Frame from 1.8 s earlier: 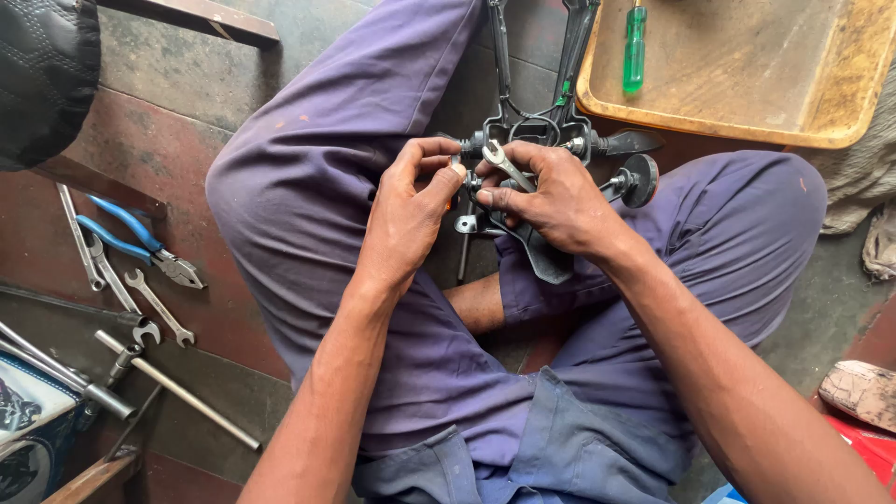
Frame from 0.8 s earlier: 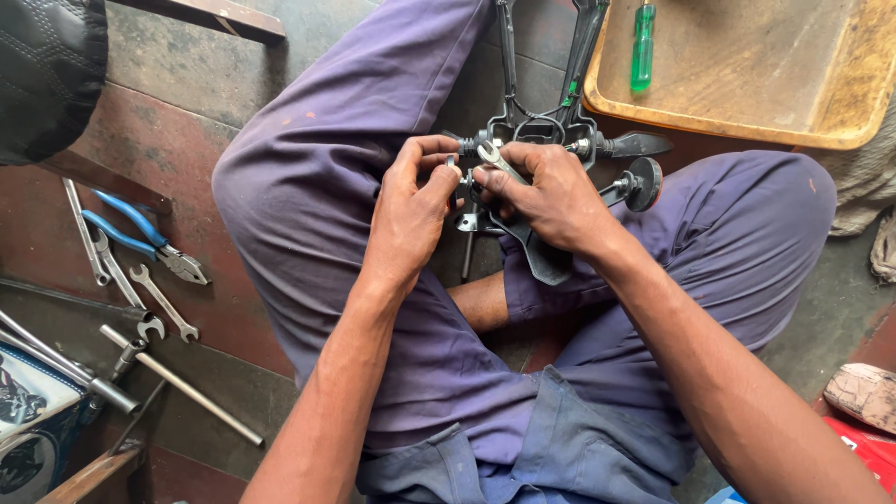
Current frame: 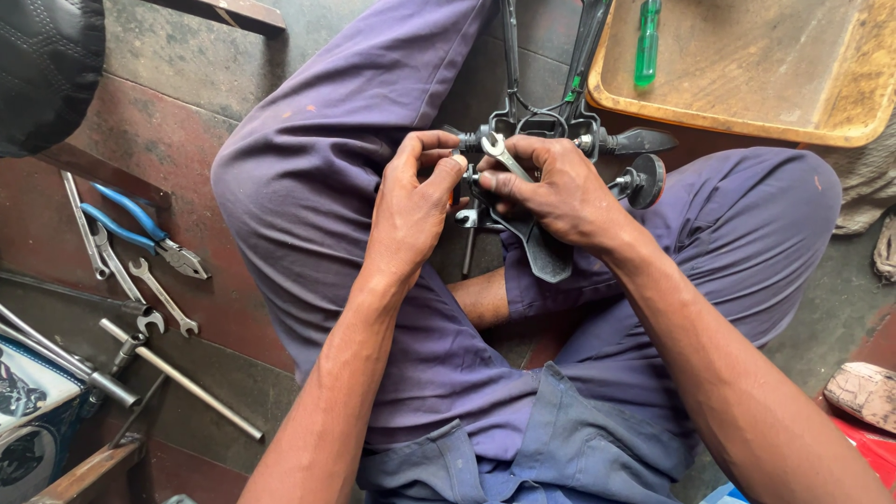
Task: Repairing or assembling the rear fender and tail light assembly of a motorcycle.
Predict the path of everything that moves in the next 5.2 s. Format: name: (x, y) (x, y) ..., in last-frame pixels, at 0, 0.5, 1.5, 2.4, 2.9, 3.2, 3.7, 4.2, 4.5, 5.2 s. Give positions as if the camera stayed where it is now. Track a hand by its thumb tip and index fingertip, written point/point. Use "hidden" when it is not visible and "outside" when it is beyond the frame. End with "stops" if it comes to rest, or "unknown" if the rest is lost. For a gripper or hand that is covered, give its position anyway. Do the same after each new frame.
silver open-ended spanner: (511, 162) (497, 164) (498, 164) (551, 207) (564, 220) (546, 312) (736, 178) (661, 207) (672, 199) (680, 198)
black motorcycle rear fender assembly: (543, 143) (541, 144) (536, 144) (536, 166) stops
round orange reflector: (459, 165) (450, 167) (450, 170) (473, 197) (491, 215) (451, 189) (332, 246) (252, 284) stops
left hand: (459, 158)/(458, 142) (445, 155)/(453, 143) (447, 149)/(452, 148) (463, 180)/(480, 151) (488, 203)/(499, 183) (485, 203)/(450, 163) (275, 273)/(254, 265) (349, 271)/(344, 235) (622, 211)/(617, 166) (622, 198)/(609, 195)
right hand: (482, 180)/(484, 179) (470, 169)/(483, 186) (469, 185)/(475, 181) (511, 224)/(517, 197) (519, 236)/(529, 213) (525, 353)/(560, 346) (742, 159)/(724, 155) (654, 193)/(667, 189) (650, 177)/(657, 168) (670, 182)/(652, 207)

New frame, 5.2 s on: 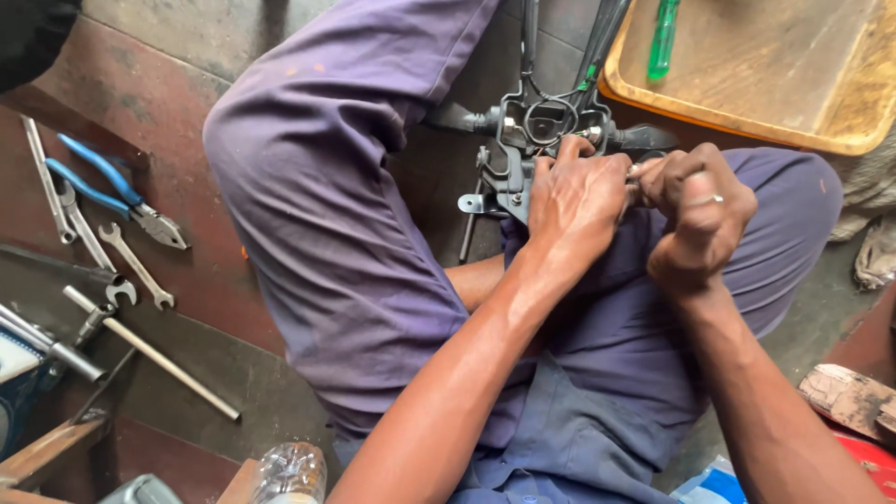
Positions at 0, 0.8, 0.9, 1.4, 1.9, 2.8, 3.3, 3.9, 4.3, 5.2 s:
silver open-ended spanner: (707, 197) (691, 160) (692, 150) (685, 77) (637, 183) (644, 185) (648, 187) (639, 191) (640, 186) (646, 244)
left hand: (633, 193)/(619, 189) (614, 192)/(617, 185) (614, 194)/(620, 181) (606, 190)/(610, 181) (627, 191)/(616, 171) (664, 236)/(621, 158) (643, 188)/(636, 165) (639, 210)/(635, 169) (631, 208)/(646, 168) (663, 242)/(660, 158)
right hand: (703, 181)/(673, 205) (682, 111)/(666, 169) (680, 103)/(664, 165) (641, 89)/(646, 98) (720, 134)/(694, 175) (736, 132)/(706, 143) (662, 227)/(649, 221) (659, 234)/(639, 234) (666, 213)/(644, 228) (635, 252)/(638, 244)

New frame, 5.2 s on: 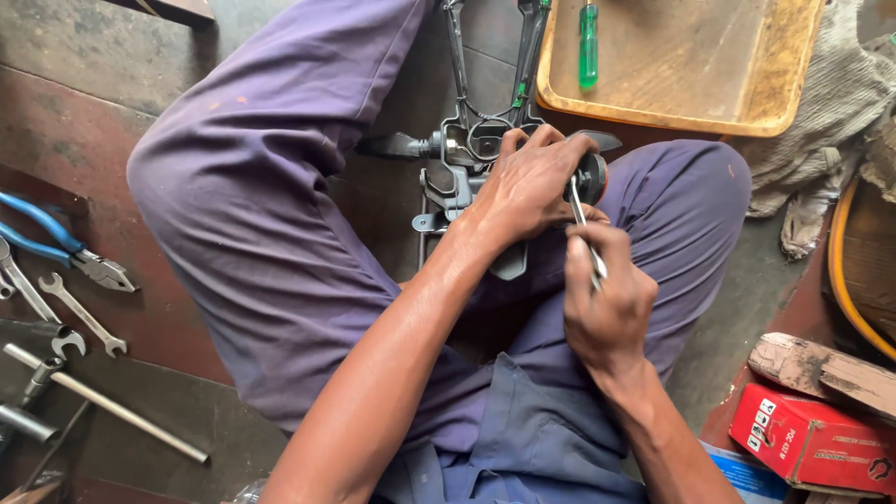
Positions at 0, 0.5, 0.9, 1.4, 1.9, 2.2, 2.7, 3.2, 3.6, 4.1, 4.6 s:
silver open-ended spanner: (585, 231) (736, 161) (637, 123) (584, 109) (582, 104) (604, 75) (639, 29) (685, 74) (635, 134) (540, 128) (505, 203)
black motorcycle rear fender assembly: (490, 157) (488, 156) (487, 157) (487, 157) (485, 153) (487, 153) (489, 151) (526, 130) stops
round orange reflector: (211, 286) (211, 286) (211, 286) (211, 286) (211, 286) (211, 286) (211, 286) (211, 286) (253, 237) (471, 46) (489, 66)
left hand: (605, 227)/(592, 149) (554, 137)/(562, 118) (618, 223)/(585, 175) (630, 245)/(580, 222) (632, 164)/(548, 123) (612, 148)/(557, 109) (619, 176)/(566, 107) (167, 280)/(160, 268) (269, 252)/(248, 218) (432, 89)/(431, 61) (432, 105)/(447, 92)
right hand: (576, 239)/(579, 231) (777, 165)/(749, 182) (669, 46)/(661, 124) (579, 52)/(600, 91) (561, 52)/(549, 81) (596, 16)/(585, 69) (613, 15)/(604, 46) (644, 71)/(639, 92) (601, 126)/(602, 145) (498, 112)/(482, 126) (465, 147)/(456, 130)

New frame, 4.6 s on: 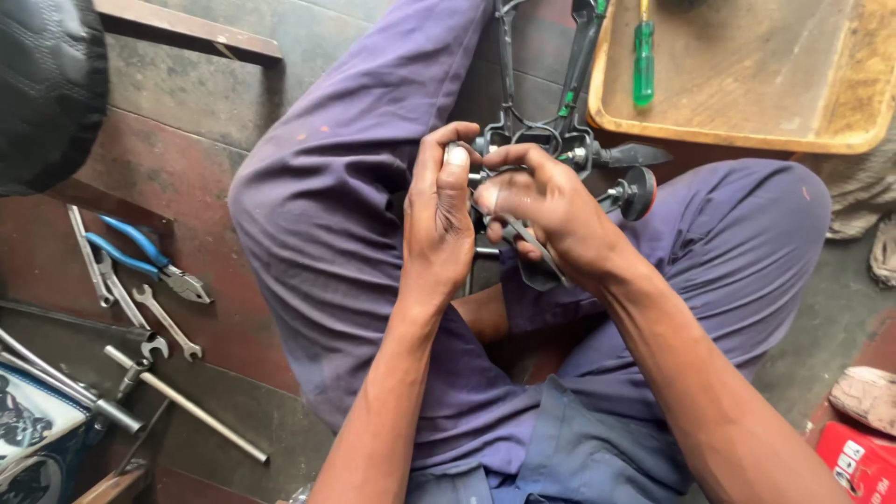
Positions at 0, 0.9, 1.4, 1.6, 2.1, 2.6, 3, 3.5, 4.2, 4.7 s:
silver open-ended spanner: (532, 241) (644, 266) (538, 308) (483, 261) (607, 237) (573, 163) (566, 171) (560, 170) (555, 164) (559, 157)
black motorcycle rear fender assembly: (539, 154) (539, 154) (539, 154) (539, 154) (539, 154) (568, 164) (566, 158) (564, 161) (562, 159) (557, 151)
round orange reflector: (459, 161) (413, 189) (347, 143) (391, 153) (469, 168) (497, 170) (492, 166) stops
small metal nut: (483, 176) (443, 217) (425, 236) (441, 225) (483, 195) (527, 165) (521, 168) (514, 167) (509, 164) (506, 170)
left hand: (454, 149)/(473, 132) (425, 181)/(414, 164) (332, 124)/(340, 88) (400, 148)/(389, 130) (491, 180)/(474, 146) (522, 207)/(507, 135) (517, 200)/(497, 129) stops
right hand: (489, 186)/(483, 168) (487, 258)/(519, 198) (456, 290)/(457, 274) (423, 248)/(422, 228) (551, 232)/(555, 211) (532, 170)/(529, 155) (527, 174)/(530, 154) (522, 172)/(522, 155) (520, 158)/(521, 152) (518, 151)/(523, 147)

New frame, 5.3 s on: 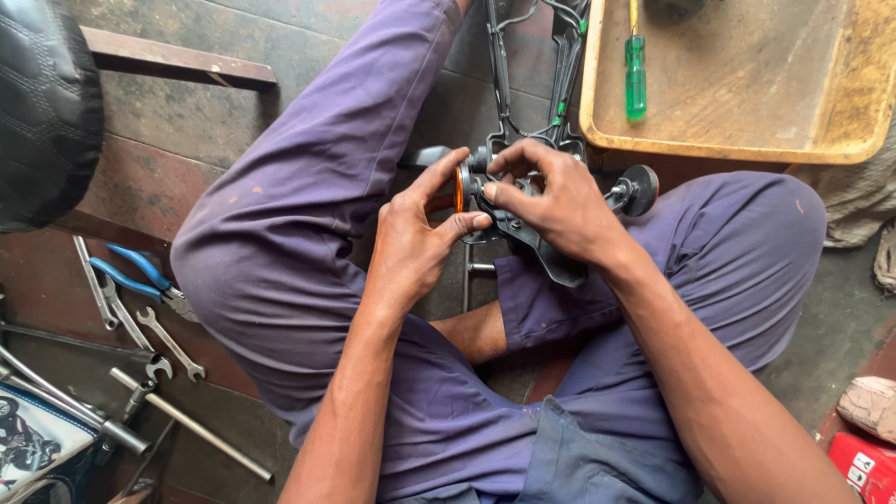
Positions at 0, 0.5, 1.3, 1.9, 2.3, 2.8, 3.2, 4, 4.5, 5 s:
silver open-ended spanner: (529, 183) (534, 173) (526, 185) (569, 134) (535, 199) (538, 213) (513, 219) (573, 166) (537, 191) (528, 130)
right hand: (490, 183)/(497, 171) (499, 164)/(507, 162) (488, 189)/(497, 173) (579, 139)/(560, 106) (506, 199)/(504, 183) (559, 215)/(572, 202) (519, 240)/(531, 216) (552, 154)/(541, 167) (506, 189)/(506, 186) (534, 97)/(531, 132)

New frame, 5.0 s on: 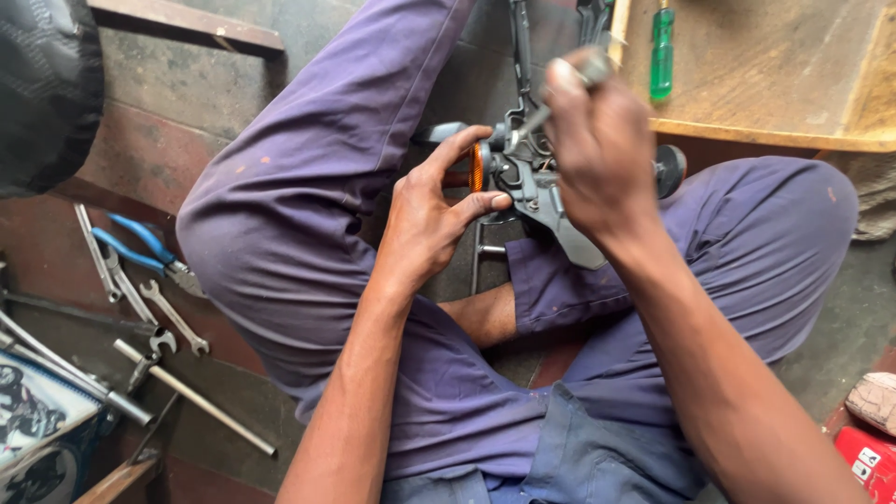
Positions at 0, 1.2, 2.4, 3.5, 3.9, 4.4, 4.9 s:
silver open-ended spanner: (553, 105) (521, 131) (513, 215) (536, 179) (529, 126) (747, 59) (582, 141)
black motorcycle rear fender assembly: (546, 165) (545, 166) (553, 162) (549, 152) (544, 174) (554, 160) (582, 165)
round orange reflector: (479, 168) hidden (476, 145) (473, 151) (472, 153) (491, 160) (511, 166)
left hand: (511, 204)/(487, 131) (481, 125)/(487, 155) (488, 113)/(487, 160) (486, 148)/(486, 151) (490, 129)/(477, 155) (485, 122)/(486, 150) (403, 147)/(389, 128)
right hand: (562, 69)/(555, 107) (509, 119)/(515, 127) (524, 251)/(502, 230) (508, 164)/(524, 189) (521, 94)/(522, 127) (699, 84)/(709, 86) (602, 173)/(598, 158)

